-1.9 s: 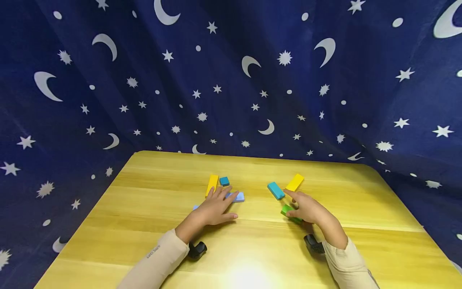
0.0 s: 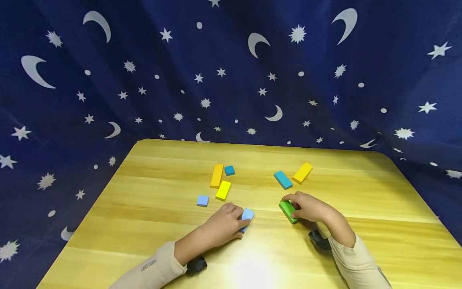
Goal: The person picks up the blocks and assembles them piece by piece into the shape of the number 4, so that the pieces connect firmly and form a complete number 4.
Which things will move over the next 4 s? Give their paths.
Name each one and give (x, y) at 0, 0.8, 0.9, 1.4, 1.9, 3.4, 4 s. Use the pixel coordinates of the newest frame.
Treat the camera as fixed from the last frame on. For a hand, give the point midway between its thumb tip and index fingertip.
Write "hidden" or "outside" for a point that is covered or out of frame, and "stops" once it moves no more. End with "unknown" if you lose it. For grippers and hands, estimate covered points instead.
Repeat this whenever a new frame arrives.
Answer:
light blue rectangular block: (246, 218) (249, 239) (250, 242) (258, 247) (256, 249) stops
green rectangular block: (288, 211) (279, 215) (277, 215) (263, 220) (257, 223) stops
left hand: (252, 233) (250, 249) (252, 254) (259, 254) (255, 254) (258, 259) (259, 256)
right hand: (291, 212) (282, 214) (280, 215) (267, 221) (261, 223) (261, 218) (260, 219)

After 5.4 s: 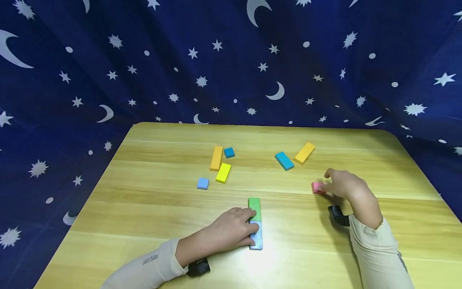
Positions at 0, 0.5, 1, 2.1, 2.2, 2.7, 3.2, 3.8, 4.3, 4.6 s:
pink square block: (318, 187) (314, 187) (293, 180) (255, 186) (253, 187) (253, 190) stops
left hand: (260, 241) (259, 241) (259, 241) (259, 240) (259, 240) (259, 240) (259, 240) (260, 238) (264, 232) (263, 232)
right hand: (329, 184) (317, 188) (296, 181) (259, 186) (258, 187) (259, 188) (260, 191) stops

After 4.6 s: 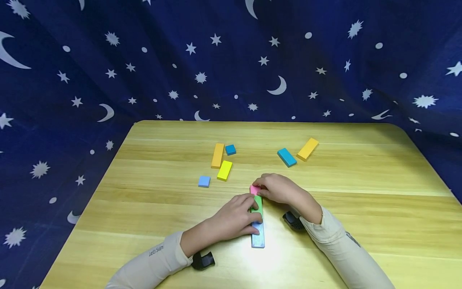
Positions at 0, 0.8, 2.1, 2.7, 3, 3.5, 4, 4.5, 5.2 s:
teal rectangular block: (287, 157) (287, 157) (287, 157) (287, 157) (287, 157) (287, 157) (285, 156) (282, 163) (278, 175)
right hand: (261, 191) (262, 189) (262, 189) (261, 190) (262, 183) (279, 163) (289, 159) (288, 170) (286, 182)

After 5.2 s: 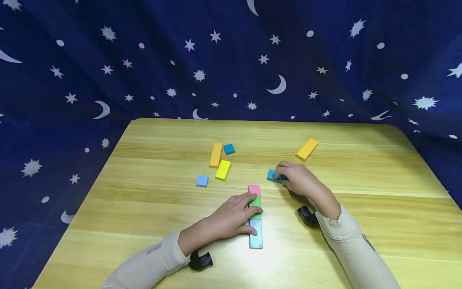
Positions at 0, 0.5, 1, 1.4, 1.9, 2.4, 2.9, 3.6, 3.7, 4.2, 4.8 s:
teal rectangular block: (277, 176) (272, 188) (269, 191) (269, 192) (269, 193) (270, 194) (271, 196) stops
right hand: (285, 183) (282, 194) (279, 198) (279, 198) (278, 198) (277, 200) (278, 202) (278, 203) stops

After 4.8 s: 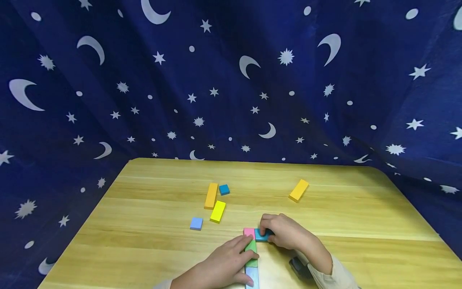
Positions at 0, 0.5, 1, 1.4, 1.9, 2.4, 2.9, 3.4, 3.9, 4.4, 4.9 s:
long orange block: (299, 190) (299, 190) (299, 190) (296, 189) (297, 188) (296, 188) (289, 190) (280, 192) (260, 198) (252, 203) (247, 206)
right hand: (271, 243) (270, 240) (278, 211) (300, 189) (304, 185) (301, 186) (292, 192) (285, 200) (269, 208) (261, 213) (257, 215)

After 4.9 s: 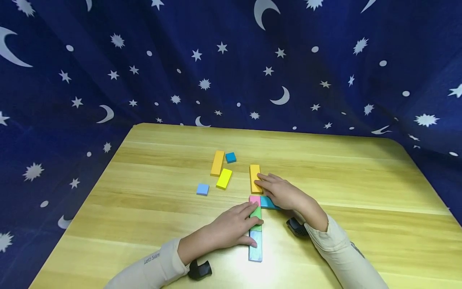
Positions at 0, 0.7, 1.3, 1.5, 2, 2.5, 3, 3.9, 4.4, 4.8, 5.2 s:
right hand: (265, 188) (263, 191) (263, 193) (263, 195) (265, 204) (261, 212) stops

